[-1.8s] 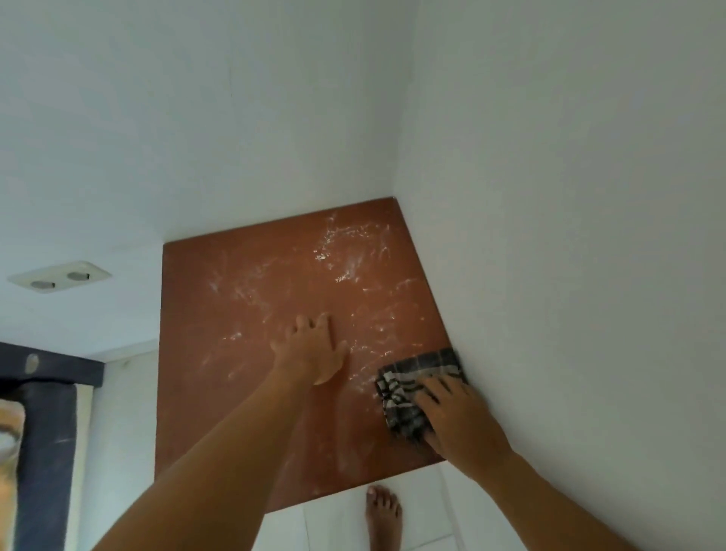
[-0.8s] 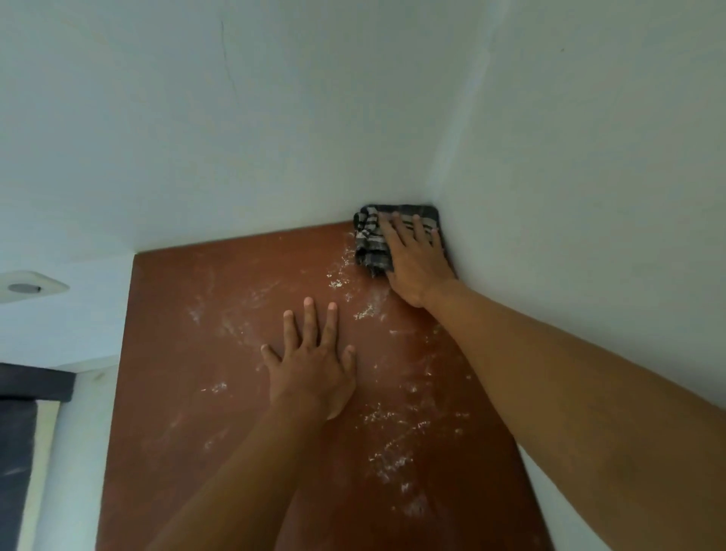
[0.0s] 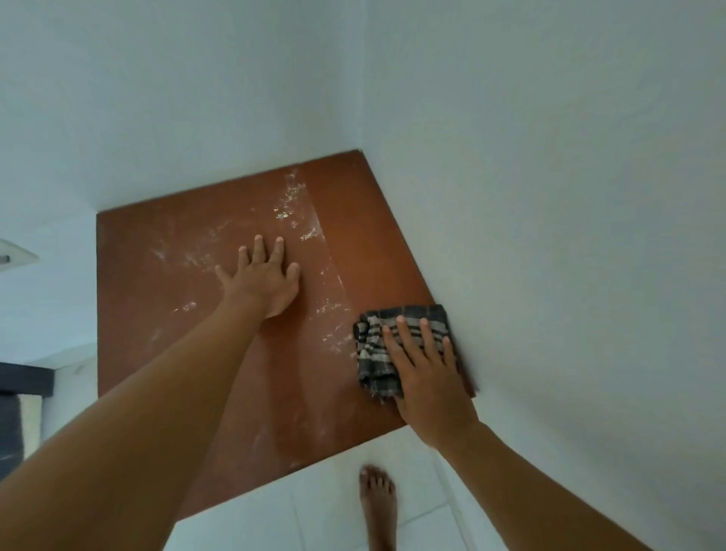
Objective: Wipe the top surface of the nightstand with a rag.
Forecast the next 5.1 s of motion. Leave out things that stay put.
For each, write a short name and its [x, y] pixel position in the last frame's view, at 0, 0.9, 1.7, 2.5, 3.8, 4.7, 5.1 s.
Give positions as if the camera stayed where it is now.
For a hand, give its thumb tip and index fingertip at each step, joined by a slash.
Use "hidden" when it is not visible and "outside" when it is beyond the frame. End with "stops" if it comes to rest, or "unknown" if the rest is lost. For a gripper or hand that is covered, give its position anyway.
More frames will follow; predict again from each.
dark plaid rag: [400, 345] [290, 169] [308, 234] [378, 464] [231, 192] [281, 381] [302, 508]
left hand: [297, 262]/[278, 238] [263, 255]/[244, 235] [259, 262]/[246, 238] [294, 366]/[271, 331] [173, 293]/[152, 262] [168, 350]/[151, 324] [175, 396]/[152, 367]
right hand: [389, 397]/[389, 336] [308, 189]/[298, 152] [300, 265]/[288, 221] [375, 521]/[367, 462] [215, 218]/[220, 184] [283, 420]/[256, 366] outside/[289, 509]

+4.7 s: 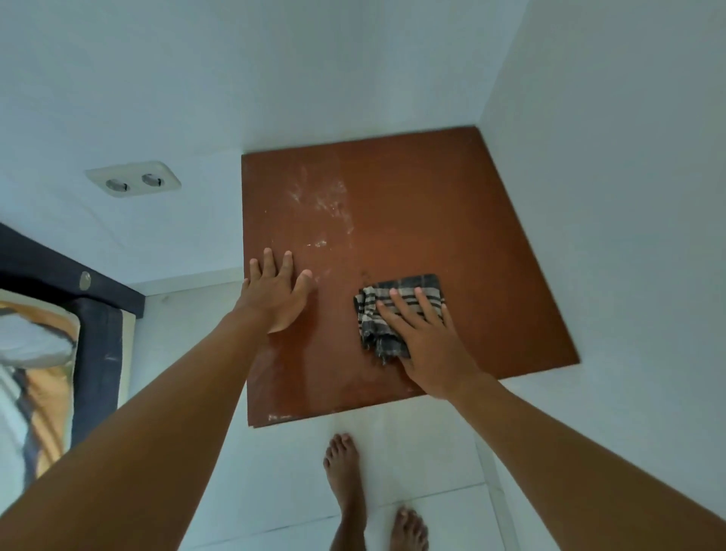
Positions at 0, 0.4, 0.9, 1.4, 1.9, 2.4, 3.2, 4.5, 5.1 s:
dark plaid rag: [398, 315] [411, 423] [337, 176] [313, 152] [326, 231] [345, 388] [257, 165] [280, 268] [272, 420]
left hand: [307, 271]/[286, 251] [312, 309]/[287, 286] [275, 245]/[257, 225] [271, 236]/[258, 209] [274, 233]/[260, 215] [279, 301]/[262, 281] [227, 231]/[210, 207] [249, 233]/[232, 226] [254, 307]/[235, 293]
right hand: [394, 349]/[380, 298] [424, 474]/[401, 420] [355, 197]/[341, 163] [307, 175]/[306, 145] [320, 260]/[312, 217] [353, 426]/[329, 380] [271, 177]/[260, 161] [276, 301]/[262, 256] [278, 465]/[254, 420]

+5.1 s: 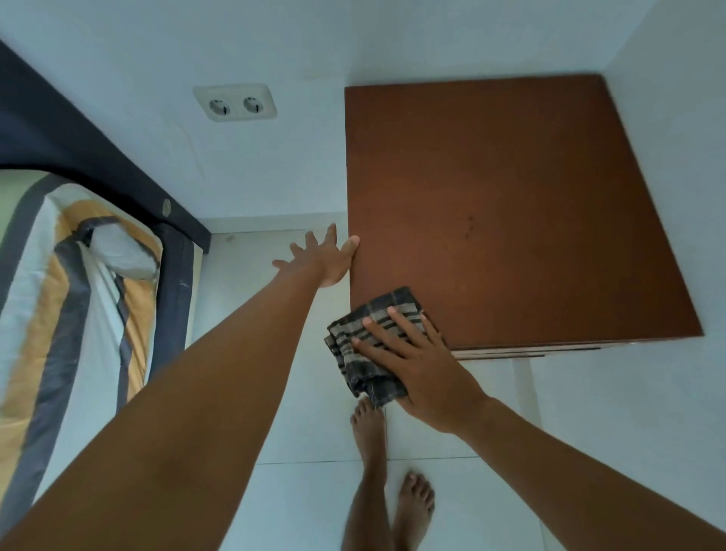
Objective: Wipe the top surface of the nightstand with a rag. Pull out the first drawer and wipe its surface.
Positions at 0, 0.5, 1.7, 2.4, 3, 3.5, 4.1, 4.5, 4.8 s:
dark plaid rag: [375, 343] [425, 370] [456, 351] [537, 358] [483, 403] [526, 374] stops
left hand: [356, 237]/[331, 225] [353, 255]/[325, 234] [367, 266]/[340, 238] [389, 354]/[355, 318] [384, 389]/[352, 348] [384, 371]/[345, 349] [385, 349]/[352, 342] stops
right hand: [380, 385]/[358, 340] [443, 385]/[433, 360] [457, 393]/[439, 345] [559, 377]/[551, 364] [506, 423]/[497, 385] [544, 401]/[552, 358] [544, 390]/[563, 343] [538, 384]/[561, 340] [547, 386]/[563, 340]

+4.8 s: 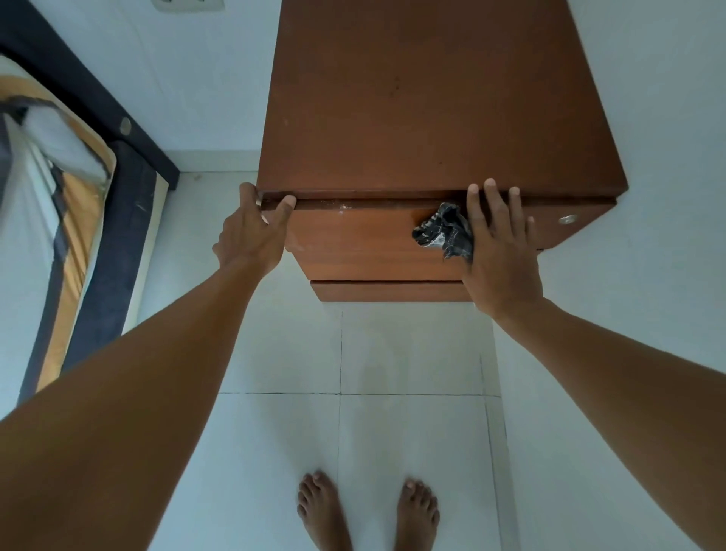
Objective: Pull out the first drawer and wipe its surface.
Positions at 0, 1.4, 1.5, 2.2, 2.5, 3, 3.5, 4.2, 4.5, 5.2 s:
dark plaid rag: [446, 231] [302, 221] [305, 219] [468, 218] [551, 217] [579, 225] [534, 257] [358, 223] [478, 223] [538, 246]
left hand: [290, 196]/[263, 202] [245, 267]/[261, 224] [247, 267]/[260, 219] [303, 254]/[278, 210] [312, 252]/[281, 207] [307, 252]/[282, 208] [310, 255]/[284, 204] [283, 267]/[274, 206] [288, 270]/[275, 208] [297, 267]/[274, 207]
right hand: [465, 245]/[480, 189] [291, 261]/[285, 210] [293, 258]/[288, 209] [454, 254]/[452, 208] [530, 253]/[535, 210] [578, 263]/[576, 209] [529, 267]/[551, 264] [350, 253]/[362, 206] [479, 248]/[486, 208] [538, 262]/[542, 260]

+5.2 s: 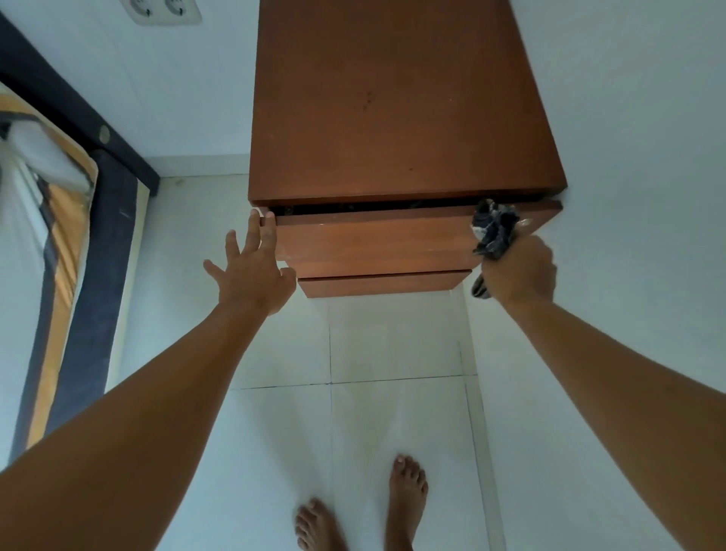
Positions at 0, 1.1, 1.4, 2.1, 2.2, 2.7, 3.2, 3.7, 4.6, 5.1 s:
dark plaid rag: [495, 237] [306, 244] [323, 239] [499, 232] [504, 231] [364, 240] [344, 224] [521, 208] [471, 246] [478, 251]
wooden drawer with lock: [400, 235] [395, 257] [393, 257] [399, 249] [399, 246] [398, 256] [396, 255] [399, 256] [398, 248] [399, 244]
left hand: [289, 266]/[266, 213] [267, 265]/[264, 220] [280, 260]/[266, 220] [291, 259]/[268, 221] [292, 259]/[267, 220] [289, 265]/[265, 225] [282, 263]/[265, 222] [281, 263]/[265, 223] [289, 258]/[266, 221] [292, 258]/[261, 223]
right hand: [495, 252]/[499, 250] [267, 277]/[285, 234] [296, 266]/[300, 238] [462, 246]/[495, 224] [473, 248]/[499, 224] [371, 258]/[367, 221] [344, 238]/[360, 214] [512, 231]/[528, 200] [445, 261]/[469, 240] [469, 269]/[491, 244]

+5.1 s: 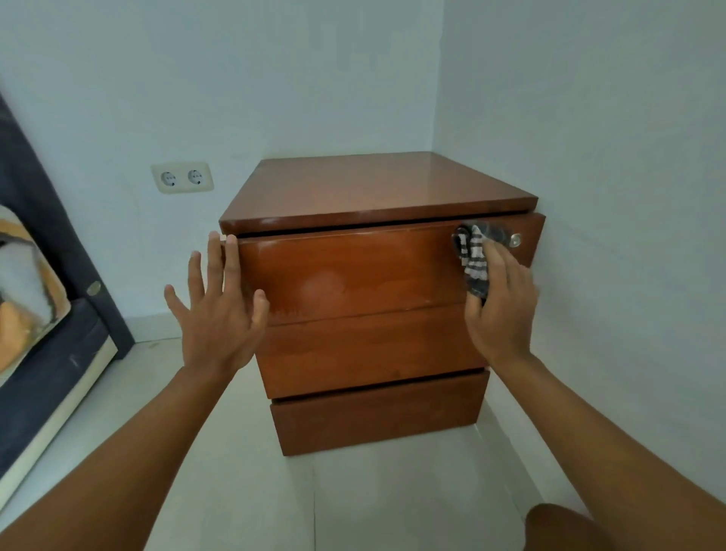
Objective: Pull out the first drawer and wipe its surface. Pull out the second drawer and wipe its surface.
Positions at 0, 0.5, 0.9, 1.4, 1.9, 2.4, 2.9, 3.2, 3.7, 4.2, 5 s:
dark plaid rag: [478, 257] [441, 225] [403, 314] [368, 335] [367, 336] [368, 331] [377, 340] [303, 307] [297, 333] [416, 319] [472, 355]
left hand: [260, 288]/[229, 242] [268, 275]/[227, 239] [265, 293]/[232, 250] [275, 362]/[255, 324] [282, 356]/[258, 316] [289, 360]/[261, 321] [287, 357]/[258, 318] [260, 366]/[250, 322] [251, 369]/[246, 326] [260, 367]/[249, 325] [273, 367]/[253, 323]
right hand: [477, 285]/[488, 243] [427, 260]/[424, 209] [408, 326]/[405, 296] [379, 343]/[376, 302] [379, 350]/[376, 305] [380, 339]/[376, 303] [384, 337]/[378, 308] [317, 321]/[308, 281] [274, 364]/[275, 318] [399, 341]/[400, 304] [472, 371]/[477, 341]

